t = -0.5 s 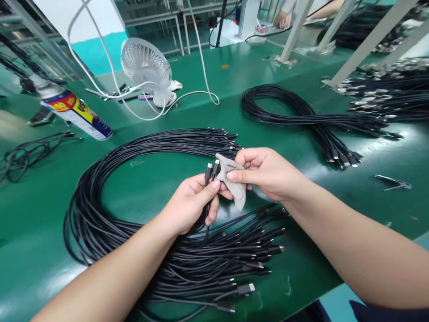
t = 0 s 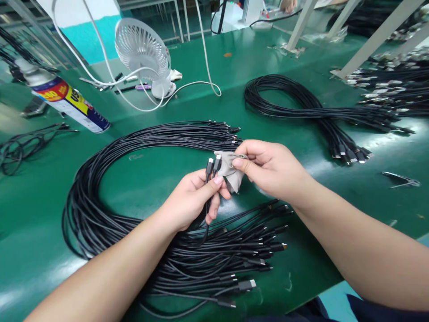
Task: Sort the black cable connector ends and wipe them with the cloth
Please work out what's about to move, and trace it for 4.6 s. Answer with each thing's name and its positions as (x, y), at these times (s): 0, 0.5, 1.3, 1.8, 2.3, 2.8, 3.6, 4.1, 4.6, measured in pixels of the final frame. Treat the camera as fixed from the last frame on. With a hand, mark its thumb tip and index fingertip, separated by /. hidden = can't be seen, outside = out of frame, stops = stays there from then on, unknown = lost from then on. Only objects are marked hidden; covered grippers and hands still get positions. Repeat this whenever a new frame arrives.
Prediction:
gray wiping cloth: (230, 171) (232, 167) (228, 165) (236, 178) (234, 177) (232, 174) (236, 170) (254, 152) (237, 170)
small bunch of black cables with connector ends: (210, 179) (211, 180) (216, 186) (205, 180) (204, 181) (204, 178) (211, 181) stops
left hand: (230, 177)/(226, 193) (228, 173)/(225, 192) (230, 183)/(226, 197) (216, 170)/(213, 184) (215, 169)/(213, 184) (232, 180)/(211, 180) (233, 187)/(230, 188) (239, 193)/(227, 189) (238, 194)/(226, 190)
right hand: (231, 163)/(238, 170) (237, 159)/(238, 168) (228, 154)/(229, 165) (223, 173)/(233, 175) (236, 164)/(240, 167) (231, 156)/(241, 162) (241, 151)/(241, 162) (256, 120)/(257, 139) (231, 160)/(235, 165)

